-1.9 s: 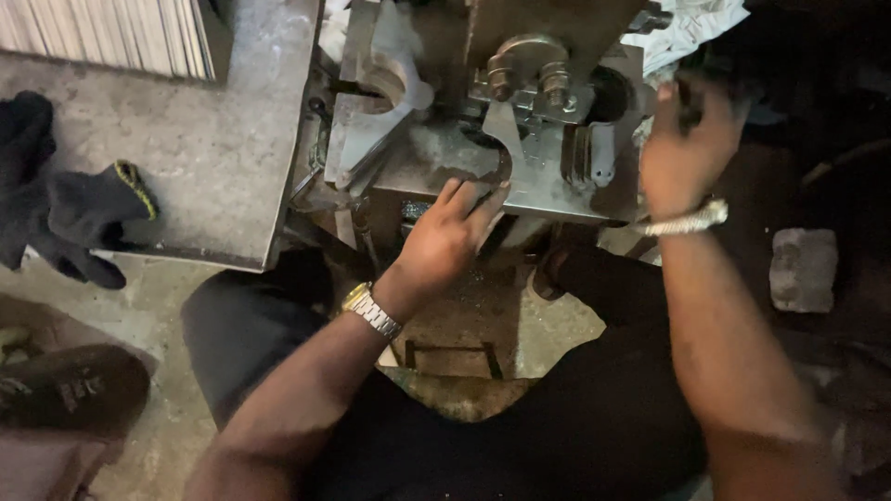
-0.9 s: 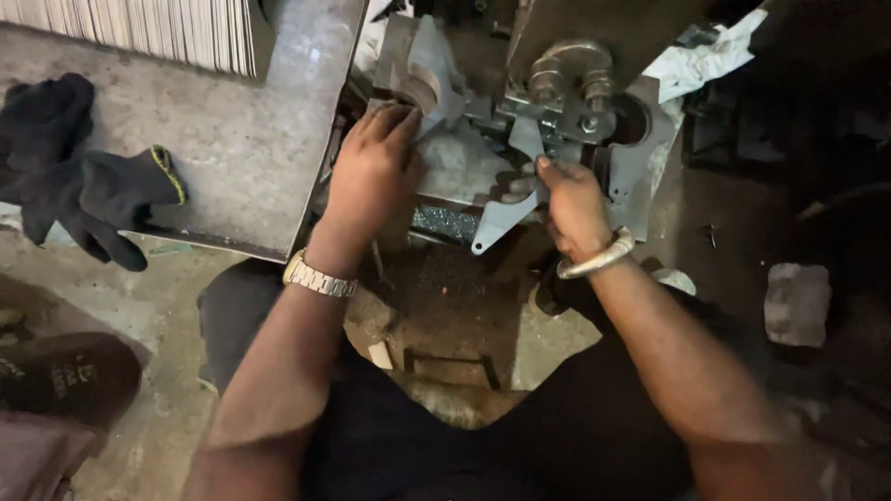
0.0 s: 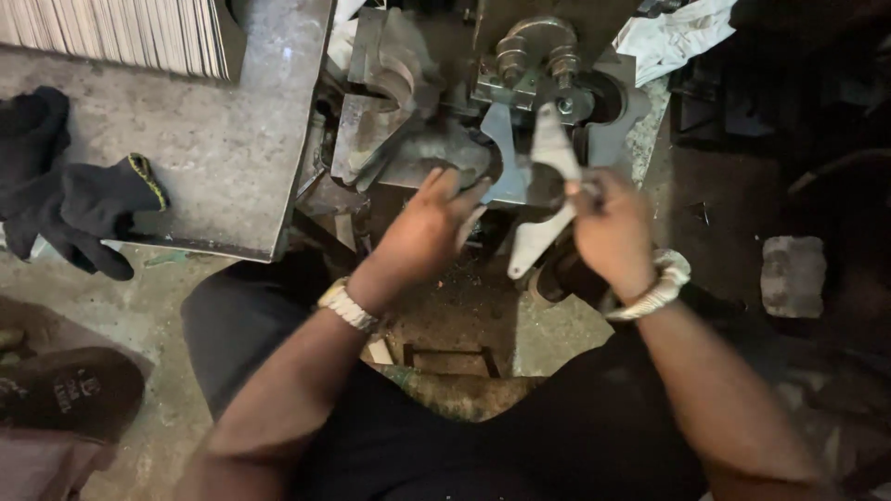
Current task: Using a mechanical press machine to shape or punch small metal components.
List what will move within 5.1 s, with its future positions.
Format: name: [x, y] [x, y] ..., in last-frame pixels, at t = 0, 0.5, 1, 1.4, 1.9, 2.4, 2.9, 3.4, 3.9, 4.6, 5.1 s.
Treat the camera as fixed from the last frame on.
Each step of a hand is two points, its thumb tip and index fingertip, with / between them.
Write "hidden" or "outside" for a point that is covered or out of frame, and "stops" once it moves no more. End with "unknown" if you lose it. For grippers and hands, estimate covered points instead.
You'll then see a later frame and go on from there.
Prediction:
flat curved metal plate: [511, 170] [517, 159] [515, 158] [502, 185] [511, 174] [501, 181] [632, 131] hidden hidden hidden hidden
flat curved metal plate: hidden hidden hidden hidden [416, 94] [489, 154] [513, 150] [508, 148] [493, 195] [485, 208] [522, 184]
left hand: [476, 215]/[491, 182] [479, 220]/[501, 174] [491, 218]/[503, 178] [438, 186]/[440, 134] [389, 142]/[389, 102] [441, 211]/[441, 187] [496, 213]/[500, 179] [491, 210]/[498, 171] [481, 223]/[487, 168] [394, 144]/[389, 101] [391, 145]/[390, 106]
right hand: [570, 188]/[574, 182] [635, 83]/[645, 78] [518, 202]/[507, 165] [513, 210]/[513, 200] [517, 142]/[501, 156] [515, 150]/[507, 159] [650, 117]/[658, 117] [631, 84]/[644, 78] [517, 218]/[506, 189] [484, 187]/[476, 197] [524, 161]/[514, 171]

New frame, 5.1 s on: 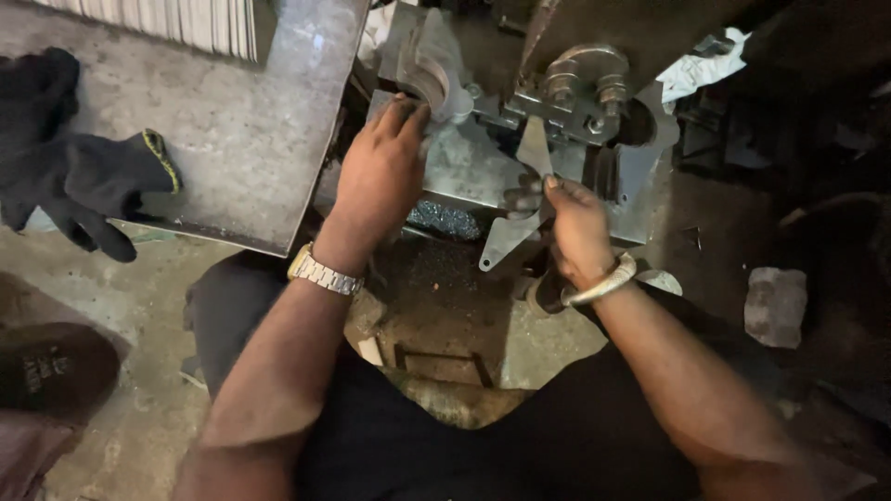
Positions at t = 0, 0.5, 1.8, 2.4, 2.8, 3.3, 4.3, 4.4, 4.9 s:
flat curved metal plate: [544, 198] [541, 193] [670, 143] hidden hidden hidden hidden hidden hidden
flat curved metal plate: [458, 100] [458, 100] [544, 174] [542, 169] [517, 220] [537, 184] [664, 195] [665, 179] hidden
flat curved metal plate: hidden hidden hidden hidden hidden [450, 96] [557, 185] [552, 181] [550, 169]
left hand: [421, 147]/[425, 106] [423, 137]/[429, 103] [517, 234]/[531, 197] [518, 236]/[531, 197] [462, 216]/[477, 165] [416, 145]/[419, 100] [528, 237]/[538, 200] [529, 236]/[535, 200] [528, 227]/[538, 190]
right hand: [551, 174]/[539, 184] [549, 160]/[539, 175] [681, 119]/[690, 115] [547, 220]/[538, 179] [537, 238]/[545, 228] [546, 153]/[535, 167] [686, 180]/[692, 176] [691, 158]/[698, 156] [702, 113]/[718, 101]

